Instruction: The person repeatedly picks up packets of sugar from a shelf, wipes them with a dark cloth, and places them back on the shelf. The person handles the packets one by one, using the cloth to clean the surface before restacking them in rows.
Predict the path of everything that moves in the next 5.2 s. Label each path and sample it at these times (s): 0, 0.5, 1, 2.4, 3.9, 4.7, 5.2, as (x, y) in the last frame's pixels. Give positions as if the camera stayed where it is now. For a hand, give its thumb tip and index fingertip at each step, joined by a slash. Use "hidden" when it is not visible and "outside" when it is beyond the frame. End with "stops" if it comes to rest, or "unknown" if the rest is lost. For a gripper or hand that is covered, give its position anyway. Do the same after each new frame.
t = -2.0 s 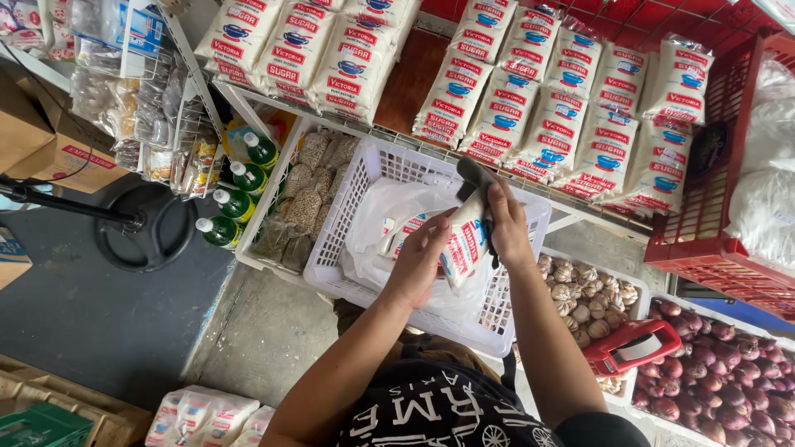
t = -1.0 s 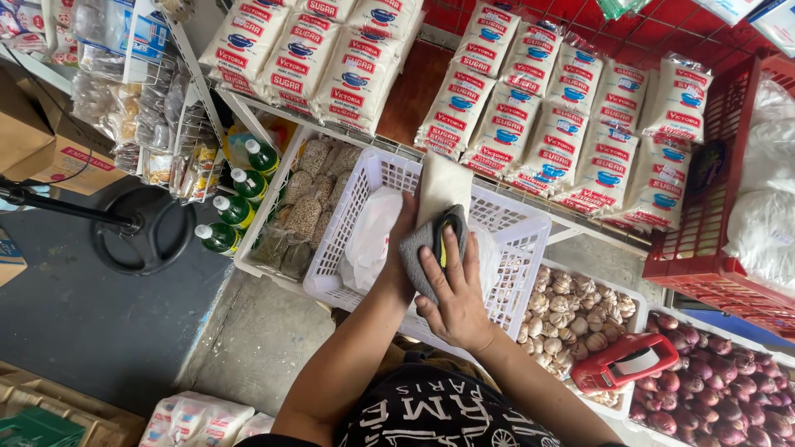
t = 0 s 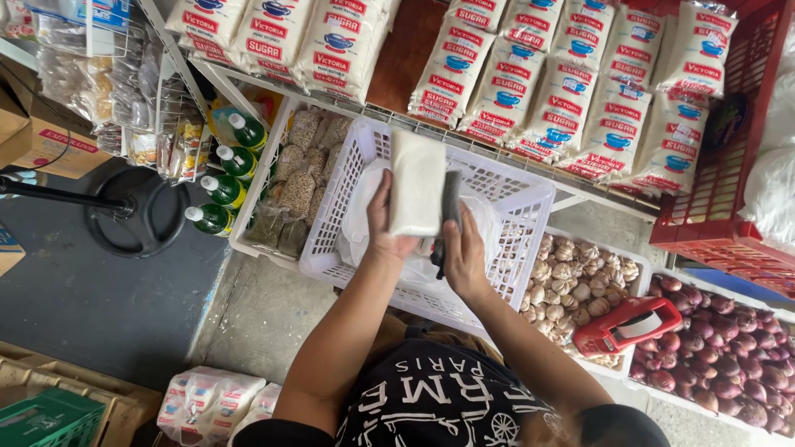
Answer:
dark grey cloth: (447, 217) (449, 269) stops
Victoria sugar packet: (416, 184) (408, 192) (464, 210) (457, 225) (585, 229) (677, 155) (677, 156)
left hand: (384, 173)/(415, 163) (375, 175)/(416, 166) (435, 171)/(424, 166) (457, 222)/(443, 203) (527, 251)/(520, 214) (525, 224)/(529, 197) (525, 226)/(526, 200)
right hand: (455, 221)/(453, 199) (446, 220)/(444, 211) (482, 216)/(447, 195) (494, 205)/(496, 204) (599, 239)/(607, 203) (696, 157)/(710, 126) (719, 137)/(719, 114)

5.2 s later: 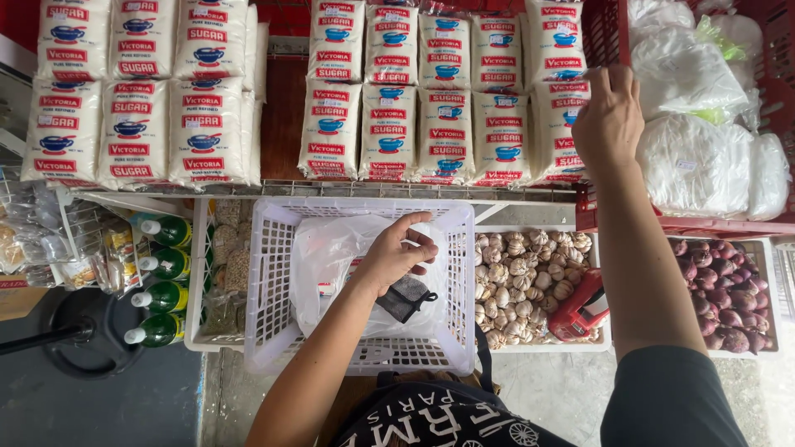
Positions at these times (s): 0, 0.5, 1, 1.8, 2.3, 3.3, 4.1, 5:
dark grey cloth: (404, 298) (404, 298) (404, 298) (399, 284) (410, 303) (413, 264) (324, 312) (372, 268)
Victoria sugar packet: hidden hidden hidden (402, 272) (400, 275) (371, 286) (325, 254) (385, 268)
left hand: (435, 250)/(433, 220) (430, 250)/(430, 224) (425, 250)/(427, 230) (386, 291)/(370, 274) (389, 294)/(384, 280) (376, 275)/(373, 274) (314, 252)/(321, 238) (338, 273)/(370, 246)
right hand: (594, 101)/(587, 78) (553, 108)/(564, 72) (503, 161)/(503, 127) (385, 315)/(370, 278) (419, 321)/(403, 296) (424, 271)/(421, 239) (375, 314)/(344, 299) (440, 226)/(413, 212)

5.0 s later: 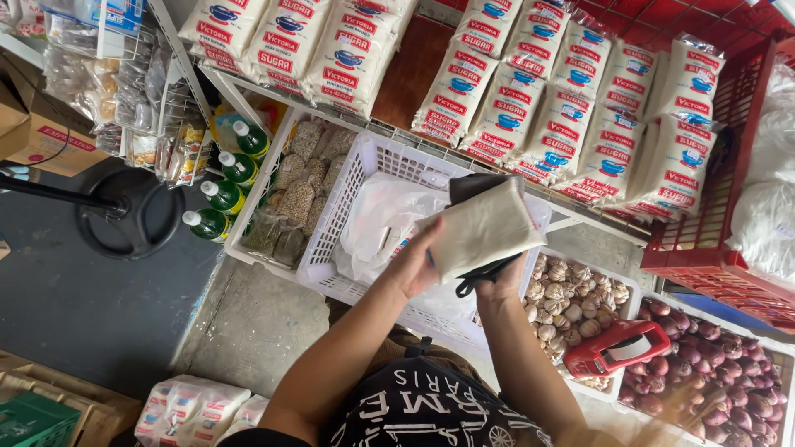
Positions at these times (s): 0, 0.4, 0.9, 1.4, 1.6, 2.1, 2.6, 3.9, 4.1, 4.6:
dark grey cloth: (478, 223) (534, 204) (435, 213) (468, 212) (452, 248) (439, 272) stops
Victoria sugar packet: (484, 230) (442, 217) (455, 196) (428, 215) (424, 207) (429, 214) (455, 230) (478, 224) (481, 225) (485, 227)
left hand: (437, 222)/(458, 215) (413, 205)/(442, 199) (401, 188)/(447, 186) (410, 201)/(429, 198) (399, 194)/(422, 190) (402, 193)/(408, 194) (422, 170)/(407, 159) (483, 214)/(469, 201) (487, 217)/(468, 206) (493, 213)/(468, 206)
right hand: (527, 220)/(503, 201) (570, 206)/(555, 186) (445, 245)/(433, 200) (485, 233)/(475, 205) (462, 244)/(455, 231) (457, 232)/(470, 207) (463, 232)/(456, 219) (491, 215)/(495, 193) (512, 211)/(504, 197) (504, 214)/(498, 198)

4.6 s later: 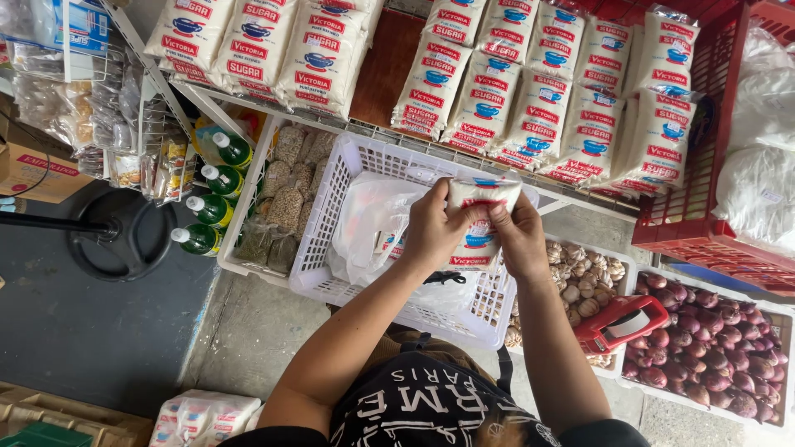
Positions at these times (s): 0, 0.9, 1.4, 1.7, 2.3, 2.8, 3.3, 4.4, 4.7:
Victoria sugar packet: (478, 223) (481, 222) (482, 229) (499, 220) (566, 192) (632, 136) (637, 134) (623, 131) (623, 131)
left hand: (486, 207)/(461, 202) (475, 202)/(465, 189) (447, 191)/(462, 190) (485, 235)/(478, 206) (534, 227)/(520, 178) (591, 169)/(584, 128) (599, 160)/(581, 148) (576, 183)/(567, 137) (508, 236)/(515, 228)
right hand: (497, 207)/(491, 191) (493, 216)/(491, 198) (514, 194)/(494, 189) (530, 191)/(506, 187) (581, 194)/(567, 185) (647, 216)/(643, 200) (644, 228)/(646, 212) (605, 231)/(606, 215) (526, 230)/(521, 221)

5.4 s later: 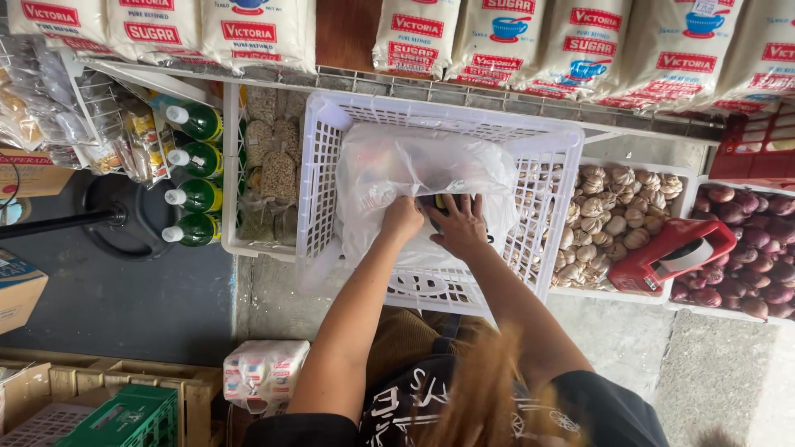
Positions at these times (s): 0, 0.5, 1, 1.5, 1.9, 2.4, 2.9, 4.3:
dark grey cloth: (450, 211) (471, 206) (493, 205) (467, 192) (439, 166) (443, 200) (472, 199) (415, 170)
Victoria sugar packet: hidden (446, 212) (450, 196) (447, 225) (420, 191) (390, 148) (473, 179) (391, 202)
left hand: (417, 207)/(415, 200) (432, 208)/(426, 200) (453, 199)/(440, 196) (448, 238)/(451, 214) (397, 176)/(426, 166) (395, 163)/(386, 137) (461, 238)/(451, 226) (355, 187)/(391, 139)
right hand: (434, 237)/(425, 206) (479, 215)/(478, 204) (498, 213)/(499, 194) (477, 204)/(464, 160) (447, 216)/(427, 165) (456, 248)/(431, 231) (504, 157)/(468, 147) (436, 229)/(408, 182)

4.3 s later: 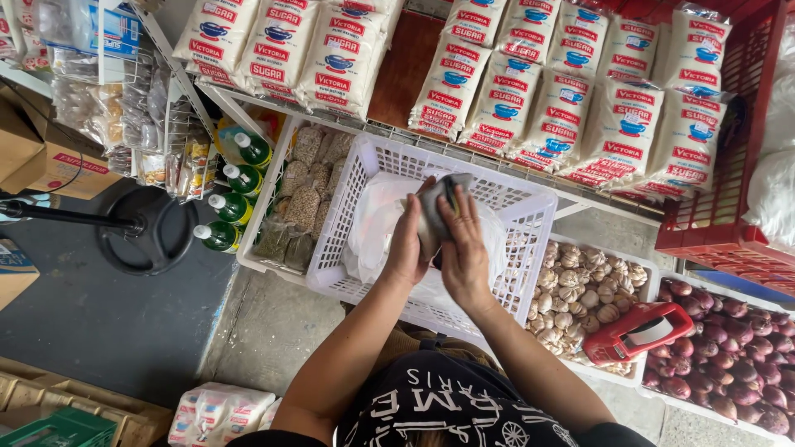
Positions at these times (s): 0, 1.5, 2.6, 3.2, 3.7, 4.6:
dark grey cloth: (441, 211) (451, 263) stops
Victoria sugar packet: (426, 217) (435, 213) (458, 233) (481, 229) (539, 160) (612, 73)
left hand: (408, 196)/(433, 178) (404, 196)/(416, 198) (460, 232)/(450, 211) (475, 231)/(469, 207) (532, 157)/(527, 131) (607, 66)/(609, 48)
right hand: (456, 240)/(444, 197) (441, 238)/(447, 194) (483, 239)/(475, 230) (502, 236)/(498, 220) (611, 184)/(622, 165) (608, 157)/(649, 120)

